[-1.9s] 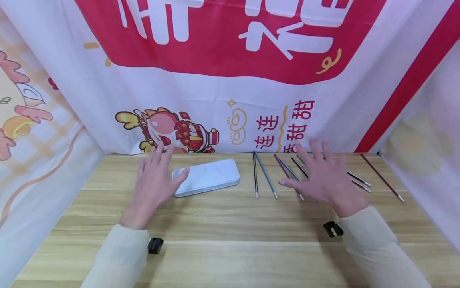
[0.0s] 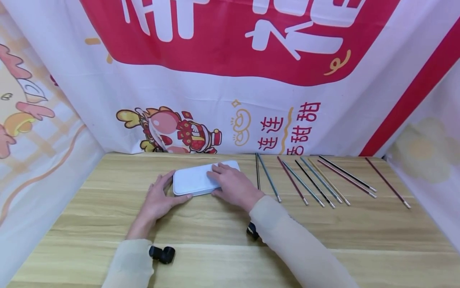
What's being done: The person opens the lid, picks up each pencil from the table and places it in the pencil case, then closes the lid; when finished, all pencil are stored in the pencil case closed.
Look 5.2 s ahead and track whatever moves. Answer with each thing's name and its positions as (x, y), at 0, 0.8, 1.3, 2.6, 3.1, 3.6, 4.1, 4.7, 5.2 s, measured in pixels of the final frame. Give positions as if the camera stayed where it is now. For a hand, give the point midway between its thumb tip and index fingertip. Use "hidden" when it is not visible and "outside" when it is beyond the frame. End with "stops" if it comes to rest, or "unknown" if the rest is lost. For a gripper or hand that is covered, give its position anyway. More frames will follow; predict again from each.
pale blue pencil case: (206, 178) (206, 178) (206, 178) (207, 178) (207, 178) (207, 179) (207, 175) (208, 169) (207, 169)
right hand: (206, 183) (204, 180) (200, 178) (199, 181) (222, 175) (228, 165) (232, 151) (231, 152) (229, 155)

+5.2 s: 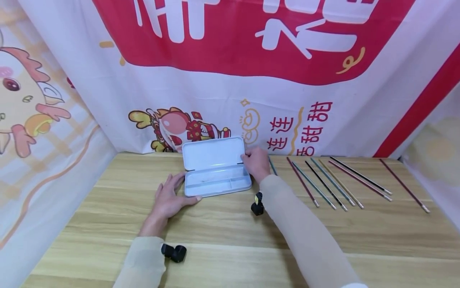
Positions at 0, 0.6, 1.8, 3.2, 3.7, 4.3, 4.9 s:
red pencil: (405, 186) (405, 186) (405, 186) (404, 184) (404, 183) (410, 182) (407, 163)
right hand: (238, 156) (259, 149) (410, 201) (414, 207) (420, 207) (425, 208) (423, 192)

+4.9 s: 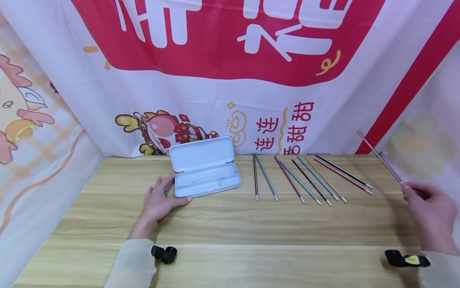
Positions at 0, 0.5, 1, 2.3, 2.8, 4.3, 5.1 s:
red pencil: (381, 158) (350, 153) (324, 164) (256, 167) (238, 169) (204, 181) hidden
right hand: (399, 185) (372, 178) (344, 178) (284, 171) (264, 169) (228, 175) (228, 176)

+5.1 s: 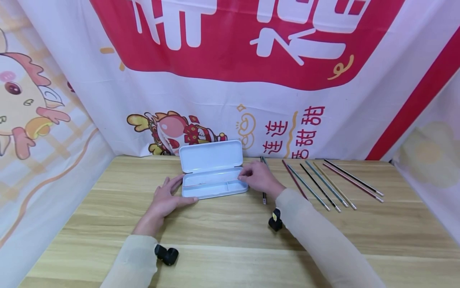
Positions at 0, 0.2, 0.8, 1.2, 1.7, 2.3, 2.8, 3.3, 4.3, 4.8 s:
right hand: (235, 178) (236, 178) (238, 181) (260, 182) (292, 188) (345, 189) (373, 192) (375, 193) (371, 190) (375, 192)

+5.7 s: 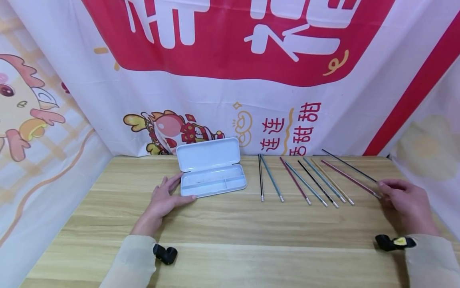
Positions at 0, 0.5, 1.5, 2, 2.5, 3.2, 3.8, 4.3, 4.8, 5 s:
black pencil: (351, 166) (336, 165) (303, 173) (290, 179) (266, 174) (237, 166) (216, 175) (209, 178) stops
right hand: (373, 181) (361, 177) (329, 176) (315, 178) (292, 172) (260, 162) (238, 166) (231, 170) stops

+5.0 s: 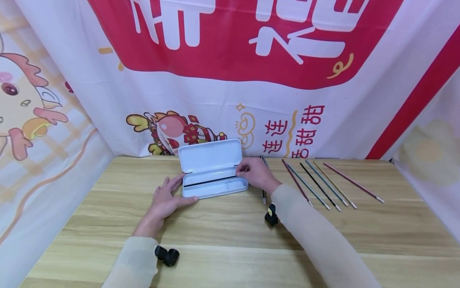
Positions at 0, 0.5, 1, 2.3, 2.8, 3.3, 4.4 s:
right hand: (234, 174) (233, 175) (242, 163) (340, 174) (361, 185) (373, 191) (372, 196)

